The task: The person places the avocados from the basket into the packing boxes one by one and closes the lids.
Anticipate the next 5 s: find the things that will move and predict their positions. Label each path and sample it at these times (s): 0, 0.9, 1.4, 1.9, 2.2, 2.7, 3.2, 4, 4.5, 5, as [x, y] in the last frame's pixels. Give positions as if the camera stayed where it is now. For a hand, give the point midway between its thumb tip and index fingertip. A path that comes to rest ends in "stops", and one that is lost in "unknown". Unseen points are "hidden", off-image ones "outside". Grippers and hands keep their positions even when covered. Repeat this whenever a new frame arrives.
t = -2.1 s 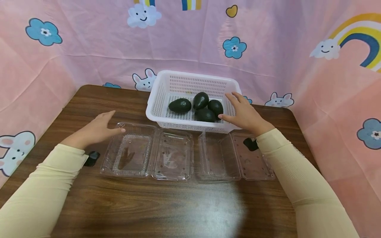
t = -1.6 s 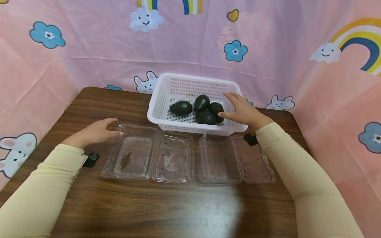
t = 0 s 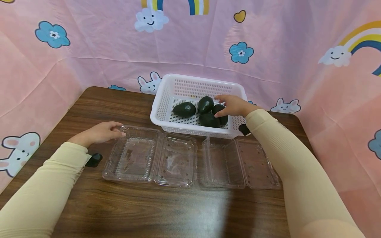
dark green avocado: [209, 120] [209, 120] [209, 120] [207, 120] [208, 120] [207, 120] [208, 120] [210, 115] [213, 112] [212, 109]
right hand: [209, 107] [204, 112] [202, 116] [202, 118] [201, 119] [201, 120] [201, 120] [204, 115] [205, 111] [205, 108]

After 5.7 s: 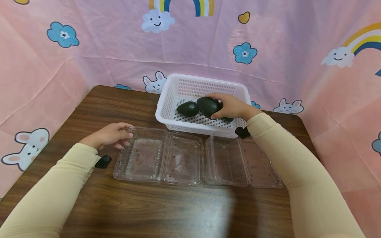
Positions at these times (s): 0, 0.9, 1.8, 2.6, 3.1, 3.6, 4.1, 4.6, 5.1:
dark green avocado: [209, 107] [193, 112] [171, 124] [159, 137] [155, 141] [150, 143] [147, 143] [146, 144] [146, 146]
right hand: [202, 107] [186, 113] [165, 125] [153, 137] [149, 141] [143, 143] [141, 143] [140, 145] [140, 146]

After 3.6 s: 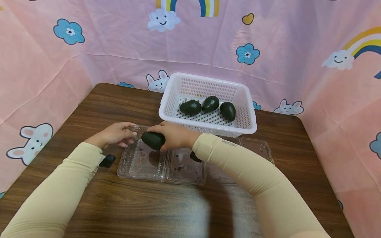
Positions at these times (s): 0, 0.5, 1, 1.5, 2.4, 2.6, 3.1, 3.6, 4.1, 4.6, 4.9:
dark green avocado: [154, 140] [151, 140] [150, 141] [149, 143] [149, 146] [148, 147] [148, 147] [149, 147] [151, 146] [153, 144] [153, 144]
right hand: [147, 140] [144, 140] [144, 141] [144, 143] [143, 147] [143, 147] [142, 147] [144, 147] [144, 146] [148, 145] [150, 142]

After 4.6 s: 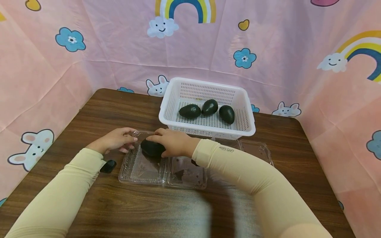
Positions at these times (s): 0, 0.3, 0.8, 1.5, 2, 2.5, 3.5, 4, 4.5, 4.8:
right hand: [148, 148] [151, 145] [155, 131] [169, 106] [180, 93] [193, 86] [206, 81] [212, 82] [215, 84] [217, 87]

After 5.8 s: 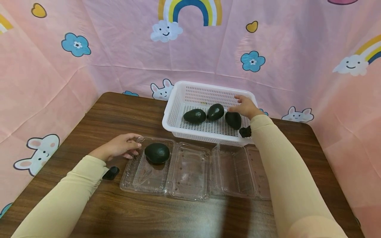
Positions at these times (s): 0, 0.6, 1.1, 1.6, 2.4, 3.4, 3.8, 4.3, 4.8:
dark green avocado: [233, 120] [233, 120] [233, 120] [233, 119] [233, 119] [233, 110] stops
right hand: [226, 103] [225, 109] [226, 112] [225, 115] [226, 118] [227, 108] stops

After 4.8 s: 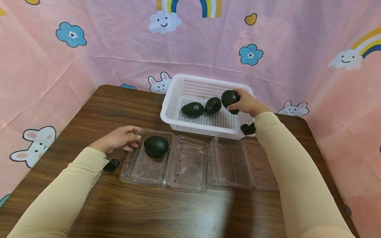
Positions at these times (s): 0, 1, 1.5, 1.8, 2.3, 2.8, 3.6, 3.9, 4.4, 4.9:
dark green avocado: [230, 100] [226, 102] [223, 102] [221, 103] [215, 104] [208, 106] [193, 114] [186, 119] [178, 126] [168, 133]
right hand: [224, 100] [219, 101] [217, 101] [214, 102] [208, 104] [200, 106] [185, 114] [179, 118] [170, 125] [161, 132]

